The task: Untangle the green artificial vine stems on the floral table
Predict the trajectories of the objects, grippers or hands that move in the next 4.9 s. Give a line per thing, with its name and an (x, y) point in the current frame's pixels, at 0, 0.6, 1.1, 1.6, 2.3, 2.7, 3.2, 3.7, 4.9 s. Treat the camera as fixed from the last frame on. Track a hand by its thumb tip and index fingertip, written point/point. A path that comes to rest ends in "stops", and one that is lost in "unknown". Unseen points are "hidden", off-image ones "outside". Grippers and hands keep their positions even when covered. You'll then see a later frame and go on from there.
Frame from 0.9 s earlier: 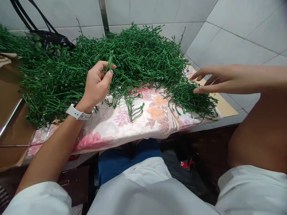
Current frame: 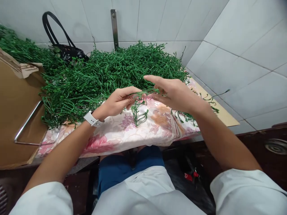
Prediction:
green artificial vine sprig: (141, 94) (141, 80) (232, 33) hidden hidden hidden hidden hidden hidden
green branched artificial vine sprig: (139, 115) (139, 115) (139, 115) (139, 115) (140, 119) (138, 89) (120, 87) (71, 38) (131, 90)
left hand: (141, 97)/(143, 98) (120, 72)/(124, 77) (135, 95)/(136, 92) (136, 101)/(135, 100) (127, 120)/(139, 120) (136, 88)/(134, 90) (108, 62)/(112, 69) (71, 54)/(70, 46) (138, 89)/(133, 86)
right hand: (152, 95)/(146, 81) (164, 84)/(167, 84) (239, 34)/(229, 39) (187, 74)/(184, 75) (198, 54)/(194, 57) (155, 62)/(159, 69) (128, 93)/(124, 78) (124, 105)/(121, 96) (135, 86)/(138, 90)

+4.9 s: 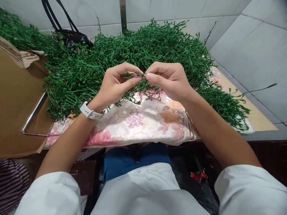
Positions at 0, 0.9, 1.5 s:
green branched artificial vine sprig: (138, 82) (138, 90) (132, 95)
left hand: (148, 80)/(141, 77) (139, 70)/(134, 92) (152, 88)/(143, 91)
right hand: (143, 77)/(147, 82) (145, 74)/(152, 74) (157, 66)/(163, 49)

